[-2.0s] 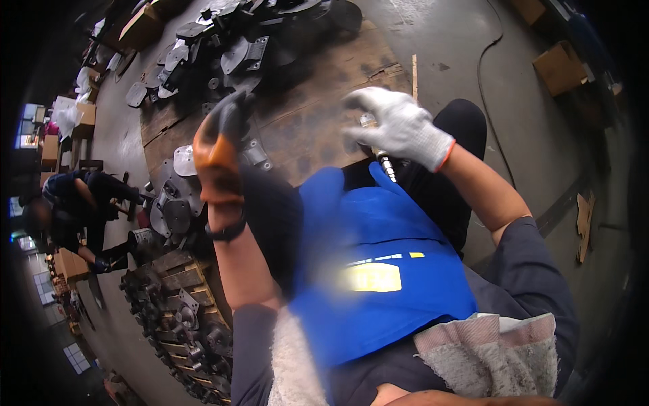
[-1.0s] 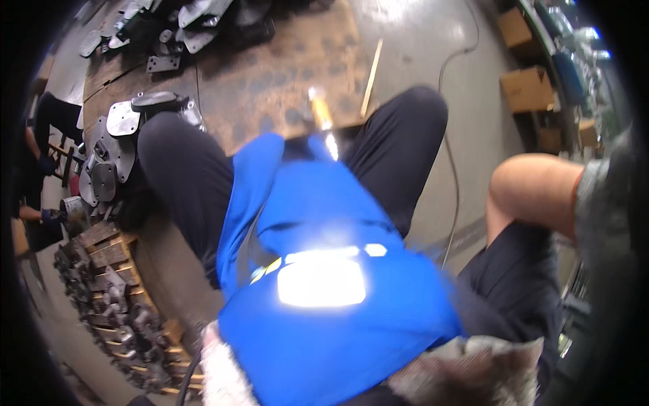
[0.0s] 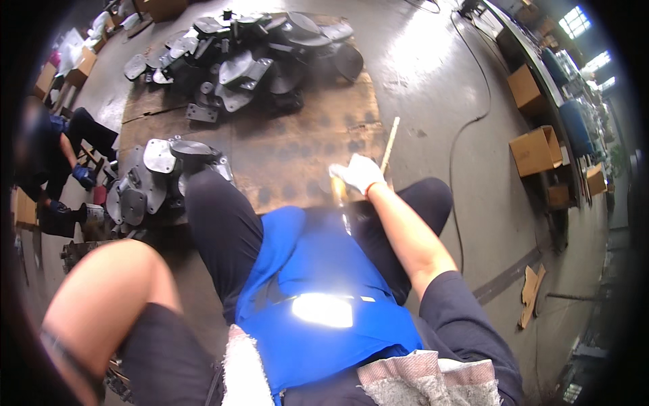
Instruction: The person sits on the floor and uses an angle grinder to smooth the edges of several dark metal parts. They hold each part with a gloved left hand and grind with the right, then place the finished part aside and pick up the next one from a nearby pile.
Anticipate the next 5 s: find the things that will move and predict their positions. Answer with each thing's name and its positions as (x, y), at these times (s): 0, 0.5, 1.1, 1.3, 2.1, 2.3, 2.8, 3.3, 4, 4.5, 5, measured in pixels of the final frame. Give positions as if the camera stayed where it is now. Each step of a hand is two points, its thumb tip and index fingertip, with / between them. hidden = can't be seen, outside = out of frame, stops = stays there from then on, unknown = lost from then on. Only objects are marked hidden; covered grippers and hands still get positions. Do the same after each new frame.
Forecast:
yellow angle grinder: (338, 186) (345, 174) (430, 123) (428, 129) (460, 156) (461, 158) (458, 155) (453, 151) (459, 159) (446, 144) (449, 150)
metal bracket with oval plate: (243, 69) (243, 69) (243, 69) (243, 69) (236, 80) (233, 79) (243, 75) (242, 72) (240, 78) (249, 73) (243, 76)
left hand: (207, 206)/(213, 134) (172, 88)/(183, 77) (237, 74)/(229, 82) (242, 76)/(241, 91) (218, 73)/(214, 79) (213, 77)/(211, 78) (261, 60)/(260, 57) (264, 92)/(256, 85) (237, 73)/(222, 72) (267, 84)/(250, 86) (212, 69)/(207, 81)
right hand: (330, 171)/(350, 169) (335, 175)/(338, 176) (442, 122)/(423, 121) (435, 122)/(423, 125) (463, 146)/(455, 145) (464, 148)/(457, 146) (460, 144)/(454, 141) (459, 142)/(445, 141) (466, 151)/(457, 147) (454, 134)/(442, 133) (458, 141)/(445, 139)

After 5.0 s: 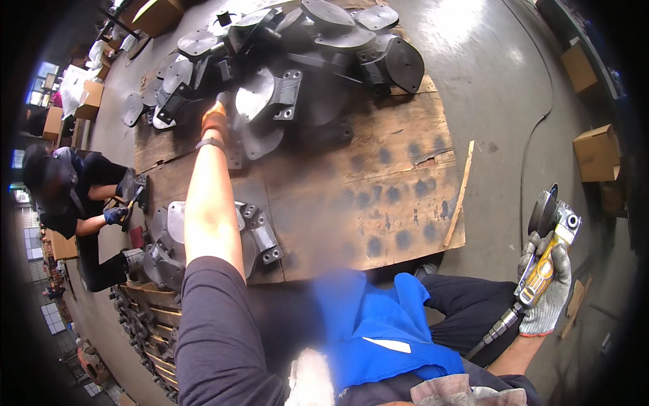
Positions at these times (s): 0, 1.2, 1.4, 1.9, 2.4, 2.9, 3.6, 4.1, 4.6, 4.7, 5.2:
yellow angle grinder: (546, 250) (545, 251) (541, 257) (472, 282) (385, 261) (354, 255) (341, 257) (343, 255) (332, 250) (332, 253) (346, 269)
metal bracket with oval plate: (267, 94) (309, 141) (332, 183) (340, 205) (337, 219) stops
left hand: (222, 96)/(222, 109) (274, 140)/(281, 142) (314, 188)/(313, 187) (341, 249)/(336, 236) (397, 301)/(400, 275) (392, 308)/(374, 285) (382, 300)/(369, 283) (376, 291)/(370, 284) (372, 293)/(359, 275) (372, 297)/(359, 277) (378, 307)/(369, 295)
right hand: (560, 251)/(546, 236) (553, 247)/(540, 236) (546, 254)/(527, 239) (473, 280)/(459, 281) (384, 282)/(376, 274) (365, 276)/(364, 273) (340, 284)/(341, 282) (342, 278)/(340, 274) (335, 269)/(332, 270) (335, 269)/(333, 269) (346, 291)/(347, 286)

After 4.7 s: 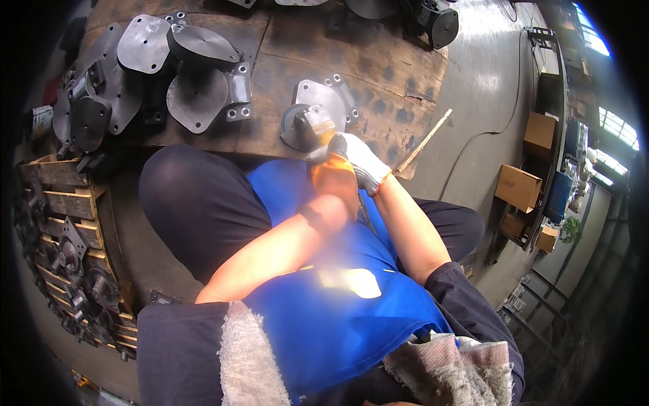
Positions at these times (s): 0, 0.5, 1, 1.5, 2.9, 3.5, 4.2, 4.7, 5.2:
yellow angle grinder: (318, 130) (329, 152) (326, 146) (327, 139) (332, 127) (333, 128) (332, 125) (332, 120) (335, 114)
left hand: (342, 191)/(335, 166) (348, 203)/(344, 187) (343, 198)/(340, 185) (346, 192)/(342, 180) (350, 174)/(347, 165) (351, 187)/(347, 170) (354, 186)/(345, 162) (352, 181)/(343, 164) (351, 178)/(343, 158)
right hand: (322, 147)/(315, 148) (327, 175)/(324, 170) (325, 164)/(318, 162) (330, 154)/(323, 155) (335, 150)/(336, 147) (336, 150)/(338, 148) (336, 147)/(340, 144) (336, 140)/(338, 141) (336, 135)/(337, 136)

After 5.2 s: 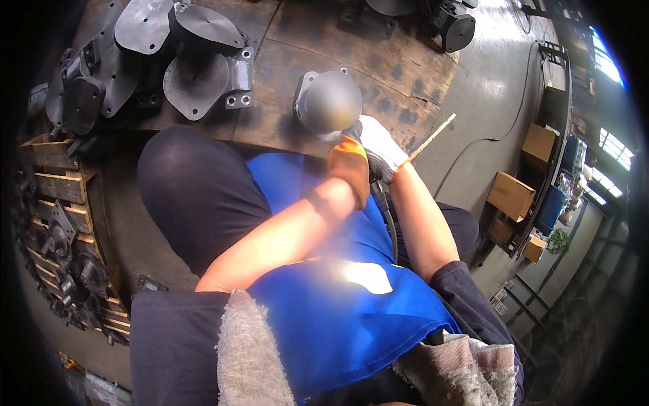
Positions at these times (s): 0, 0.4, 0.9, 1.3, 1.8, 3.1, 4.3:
yellow angle grinder: (339, 110) (336, 108) (338, 111) (339, 112) (338, 111) (418, 139) (429, 171)
metal bracket with oval plate: (321, 93) (321, 93) (321, 93) (321, 93) (321, 93) (321, 93) (301, 96)
left hand: (349, 177)/(343, 155) (353, 175)/(345, 157) (355, 175)/(349, 159) (358, 177)/(350, 160) (362, 177)/(353, 159) (402, 161)/(399, 160) (281, 98)/(269, 91)
right hand: (339, 132)/(339, 132) (337, 130)/(341, 130) (341, 133)/(342, 134) (340, 139)/(341, 139) (337, 136)/(339, 137) (410, 149)/(402, 146) (424, 174)/(419, 173)

